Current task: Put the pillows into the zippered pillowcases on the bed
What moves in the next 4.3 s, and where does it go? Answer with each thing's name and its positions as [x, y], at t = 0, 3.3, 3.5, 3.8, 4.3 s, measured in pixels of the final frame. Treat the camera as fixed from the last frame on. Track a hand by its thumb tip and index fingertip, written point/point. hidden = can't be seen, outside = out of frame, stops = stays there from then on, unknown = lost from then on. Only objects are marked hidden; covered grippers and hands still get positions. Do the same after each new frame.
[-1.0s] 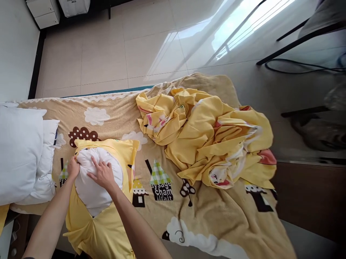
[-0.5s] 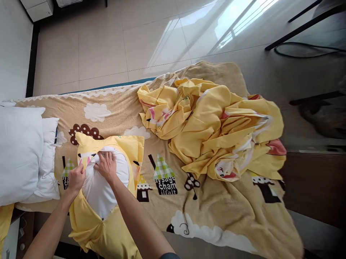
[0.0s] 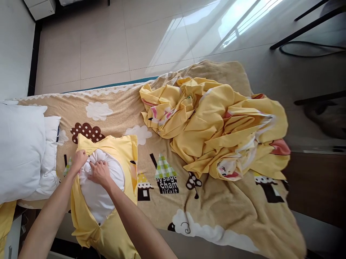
yellow zippered pillowcase: [108, 205] [124, 179] [125, 188] [127, 191] [116, 174]
white pillow: [101, 184] [135, 207] [135, 218] [133, 222] [132, 190]
left hand: [84, 155]/[86, 157] [73, 162]/[73, 165] [61, 168]/[62, 172] [52, 172]/[52, 175] [70, 177]/[69, 182]
right hand: [88, 176]/[91, 166] [168, 169]/[167, 173] [181, 176]/[183, 179] unknown

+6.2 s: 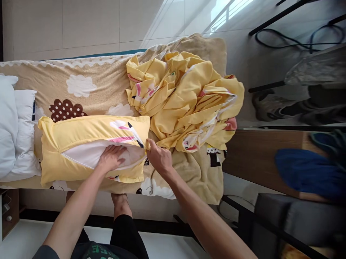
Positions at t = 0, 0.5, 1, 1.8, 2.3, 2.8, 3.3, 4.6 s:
yellow zippered pillowcase: [93, 144] [94, 143] [93, 144] [96, 145] [109, 157] [94, 150] [97, 147] [90, 147]
white pillow: [100, 155] [99, 149] [101, 150] [100, 156] [100, 163] [99, 157] [101, 145] [90, 158]
left hand: [124, 159]/[125, 149] [121, 156]/[126, 150] [113, 174]/[113, 163] [65, 171]/[58, 177] [58, 172]/[50, 181] [65, 161]/[62, 161] [56, 139]/[58, 136] [27, 151]/[36, 144]
right hand: [149, 149]/[145, 142] [139, 165]/[132, 158] [134, 164]/[135, 166] [144, 160]/[148, 165] [145, 161]/[149, 170] [140, 163]/[142, 165] [152, 139]/[149, 136] [150, 145]/[136, 139]

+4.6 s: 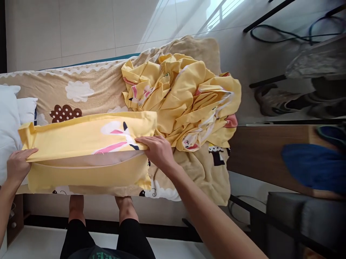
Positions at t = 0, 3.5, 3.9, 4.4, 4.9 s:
yellow zippered pillowcase: [89, 150] [96, 145] [95, 146] [96, 147] [98, 141]
white pillow: [89, 160] [102, 162] [102, 166] [102, 171] [100, 158]
left hand: [29, 156]/[37, 148] [139, 175]/[139, 177] [133, 169]/[141, 167] [136, 175]/[143, 176] [129, 176]/[139, 181]
right hand: [147, 145]/[134, 140] [144, 177]/[146, 184] [148, 181]/[151, 187] [153, 178]/[154, 185] [153, 179]/[152, 184]

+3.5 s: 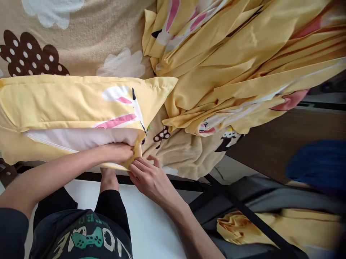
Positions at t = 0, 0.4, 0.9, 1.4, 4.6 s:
yellow zippered pillowcase: [76, 117] [76, 116] [79, 117] [80, 111] [81, 112]
left hand: [126, 157]/[125, 159] [121, 147]/[131, 143] [123, 152]/[130, 151] [114, 155]/[124, 160] [122, 149]/[119, 157]
right hand: [132, 167]/[132, 174] [135, 169]/[137, 176] [142, 162]/[140, 168] [142, 164]/[139, 169] [127, 156]/[126, 152]

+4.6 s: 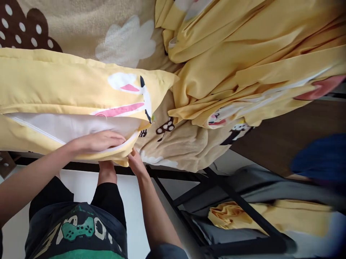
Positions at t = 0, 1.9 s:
yellow zippered pillowcase: [76, 99] [110, 70]
white pillow: [78, 127] [84, 115]
right hand: [126, 147]/[125, 143] [69, 186]/[67, 184]

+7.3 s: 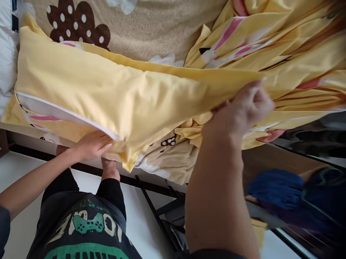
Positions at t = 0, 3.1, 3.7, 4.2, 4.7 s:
yellow zippered pillowcase: [100, 97] [112, 104] [98, 102] [117, 123] [107, 118]
white pillow: [62, 115] [85, 132] [79, 127] [89, 127] [79, 139]
left hand: [105, 145]/[111, 144] [59, 142]/[49, 144] [46, 133]/[45, 132] unknown
right hand: [253, 80]/[218, 89] [148, 141]/[142, 141] [163, 135]/[150, 135] [185, 144]/[173, 149] [102, 153]/[103, 146]

